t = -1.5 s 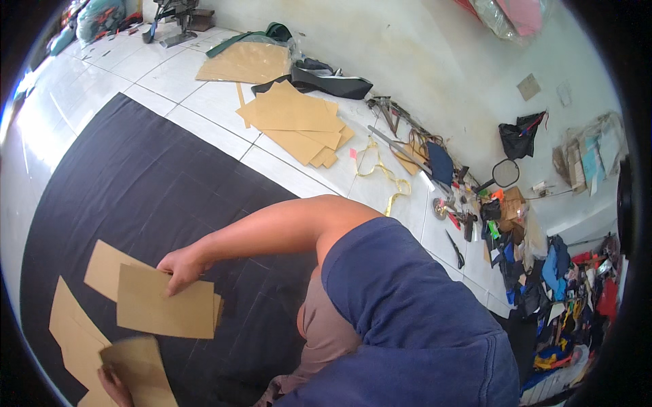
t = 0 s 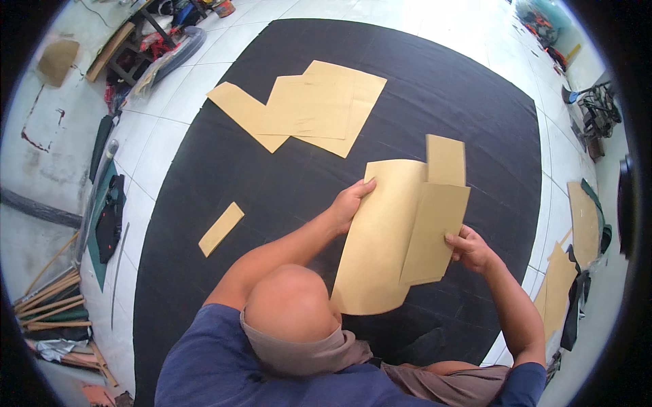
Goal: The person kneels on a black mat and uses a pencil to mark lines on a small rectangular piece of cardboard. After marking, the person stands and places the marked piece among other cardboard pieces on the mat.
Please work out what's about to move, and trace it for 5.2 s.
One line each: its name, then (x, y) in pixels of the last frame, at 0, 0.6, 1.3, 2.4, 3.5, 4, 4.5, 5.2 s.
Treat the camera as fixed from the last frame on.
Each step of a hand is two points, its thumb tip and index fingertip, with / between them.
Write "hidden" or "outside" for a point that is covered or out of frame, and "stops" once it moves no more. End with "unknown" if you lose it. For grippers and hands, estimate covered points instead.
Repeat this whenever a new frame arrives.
bunch of small cardboard pieces: (436, 224) (465, 242) (555, 292) hidden hidden hidden hidden hidden
wide curved-edge cardboard sheet: (379, 236) (426, 249) (546, 285) hidden hidden hidden hidden hidden
small rectangular cardboard strip: (221, 229) (221, 229) (245, 218) (495, 250) (475, 268) (453, 252) hidden hidden
stack of large cardboard sheets: (326, 105) (326, 105) (326, 105) (326, 105) (328, 103) (354, 145) (410, 205) (568, 282)
left hand: (374, 180)/(384, 180) (282, 187)/(279, 170) (247, 222)/(244, 208) (356, 156)/(344, 128) (346, 155)/(341, 132) (375, 196)/(387, 184) (395, 246)/(403, 237) (276, 169)/(271, 162)
right hand: (444, 235)/(437, 228) (474, 242)/(483, 228) (560, 312)/(564, 315) (487, 264)/(488, 258) (469, 282)/(472, 280) (450, 262)/(447, 262) (429, 254)/(431, 249) (555, 317)/(556, 314)

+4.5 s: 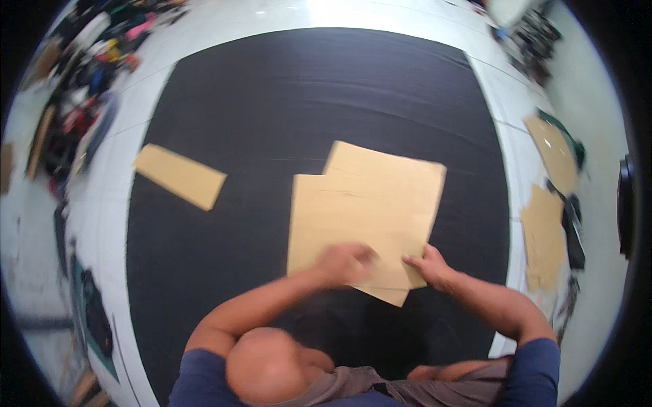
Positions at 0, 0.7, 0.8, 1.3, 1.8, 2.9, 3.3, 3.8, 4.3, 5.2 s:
stack of large cardboard sheets: (365, 219) (556, 215) (560, 222) (541, 220) (546, 230) stops
long tapered cardboard piece: (180, 176) hidden hidden hidden (387, 88) (530, 200) stops
left hand: (364, 267)/(369, 254) (221, 225)/(214, 219) (233, 226)/(225, 219) (240, 215)/(231, 204) (440, 86)/(410, 62) outside outside unknown
right hand: (403, 256)/(404, 248) (556, 254)/(556, 249) (557, 251)/(558, 248) (534, 241)/(530, 248) (475, 364)/(468, 362) outside unknown

